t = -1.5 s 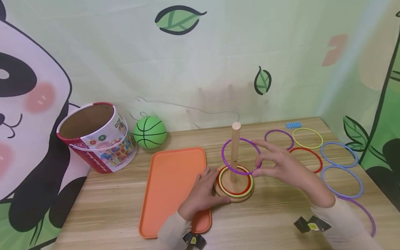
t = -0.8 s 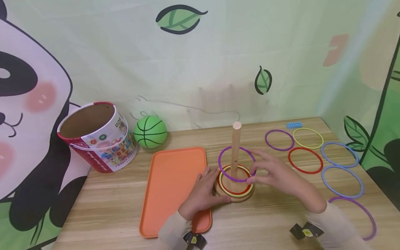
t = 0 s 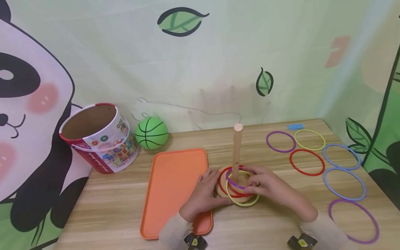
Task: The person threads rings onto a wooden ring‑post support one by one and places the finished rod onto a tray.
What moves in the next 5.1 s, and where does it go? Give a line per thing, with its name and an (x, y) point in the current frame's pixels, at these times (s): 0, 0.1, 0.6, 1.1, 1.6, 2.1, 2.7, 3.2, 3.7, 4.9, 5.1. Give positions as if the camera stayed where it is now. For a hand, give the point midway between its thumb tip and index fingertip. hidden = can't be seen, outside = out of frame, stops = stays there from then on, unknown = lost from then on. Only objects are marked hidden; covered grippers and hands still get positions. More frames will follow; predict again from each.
purple ring: (354, 221) (354, 221) (354, 221) (354, 221) (354, 221) (354, 221) (350, 221) (326, 224) (289, 193) (287, 188) (287, 185)
right hand: (241, 187) (240, 190) (241, 190) (266, 184) (297, 184) (330, 191) (333, 202) (321, 205) (292, 202) (288, 196) (288, 194)

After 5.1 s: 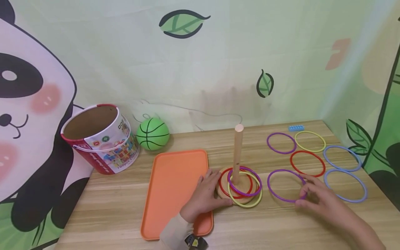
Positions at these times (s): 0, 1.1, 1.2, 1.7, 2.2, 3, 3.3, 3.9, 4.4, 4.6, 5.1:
purple ring: (288, 185) (288, 166) (287, 165) (287, 163) (286, 157) (283, 146) (281, 143) (280, 134) (278, 125) (276, 123) (265, 123)
right hand: (288, 195) (291, 180) (291, 179) (291, 176) (291, 171) (290, 161) (289, 158) (289, 149) (287, 142) (286, 139) (277, 138)

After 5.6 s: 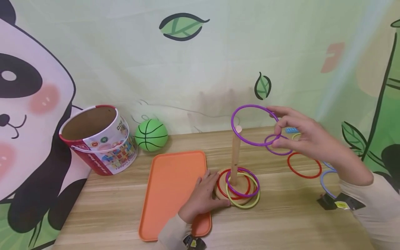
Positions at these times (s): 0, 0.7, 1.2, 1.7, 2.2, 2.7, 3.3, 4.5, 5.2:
purple ring: (256, 125) (248, 129) (245, 133) (245, 139) (244, 143) (241, 150) (237, 155) (236, 170) (237, 174)
right hand: (267, 141) (260, 145) (257, 149) (256, 153) (254, 156) (251, 161) (247, 166) (243, 177) (243, 181)

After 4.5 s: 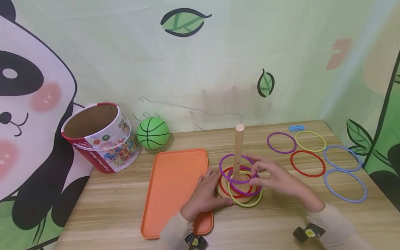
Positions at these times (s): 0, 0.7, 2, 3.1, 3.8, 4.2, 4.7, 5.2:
purple ring: (238, 169) (239, 172) (237, 179) stops
right hand: (245, 176) (245, 179) (241, 182) (246, 178) (257, 175) (270, 174) (287, 173) (301, 174)

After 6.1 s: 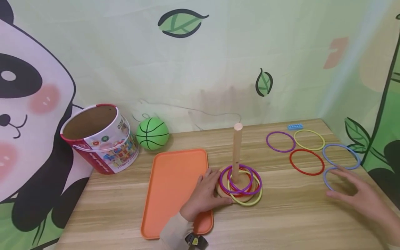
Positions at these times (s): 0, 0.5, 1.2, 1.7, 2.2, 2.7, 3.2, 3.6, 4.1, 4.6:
light blue ring: (344, 183) (344, 183) (344, 183) (348, 182) (354, 181) (339, 179) (332, 177) (334, 174) (331, 167) (329, 158)
right hand: (316, 175) (329, 179) (334, 190) (336, 191) (341, 189) (330, 190) (325, 189) (327, 185) (325, 179) (323, 171)

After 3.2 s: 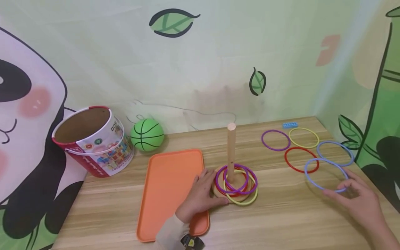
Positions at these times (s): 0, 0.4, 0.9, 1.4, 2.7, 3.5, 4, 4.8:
light blue ring: (326, 175) (328, 172) (325, 165) (322, 156) (319, 142) (311, 133) (308, 125) (301, 116)
right hand: (320, 186) (321, 183) (320, 177) (318, 169) (316, 156) (311, 149) (308, 142) (303, 133)

